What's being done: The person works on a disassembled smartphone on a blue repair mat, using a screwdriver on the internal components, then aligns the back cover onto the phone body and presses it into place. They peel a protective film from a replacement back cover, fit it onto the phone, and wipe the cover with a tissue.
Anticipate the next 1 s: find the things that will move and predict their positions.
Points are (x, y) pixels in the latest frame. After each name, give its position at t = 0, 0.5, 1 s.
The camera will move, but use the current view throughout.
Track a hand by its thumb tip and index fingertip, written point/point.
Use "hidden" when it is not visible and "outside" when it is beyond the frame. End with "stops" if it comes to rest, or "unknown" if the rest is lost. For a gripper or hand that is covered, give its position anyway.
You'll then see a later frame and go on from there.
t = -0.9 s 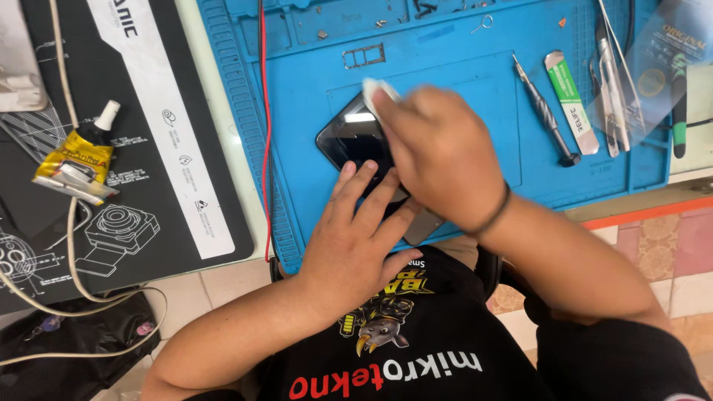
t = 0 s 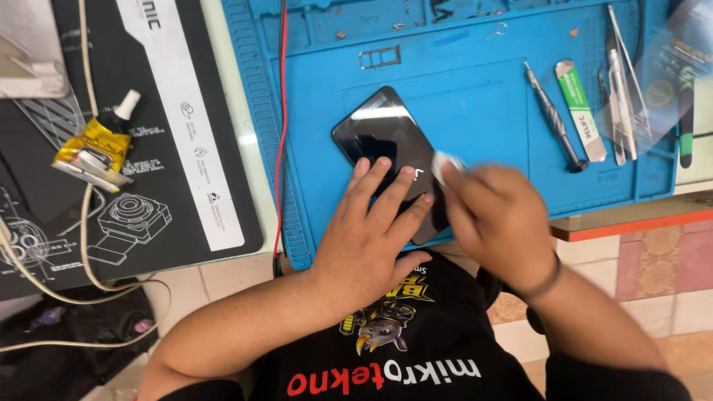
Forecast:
white tissue: (444, 165) (467, 236) (452, 208)
left hand: (428, 261)/(429, 196) (420, 253)/(421, 193) (415, 250)/(414, 179)
right hand: (454, 190)/(446, 167) (481, 247)/(474, 228) (451, 238)/(446, 219)

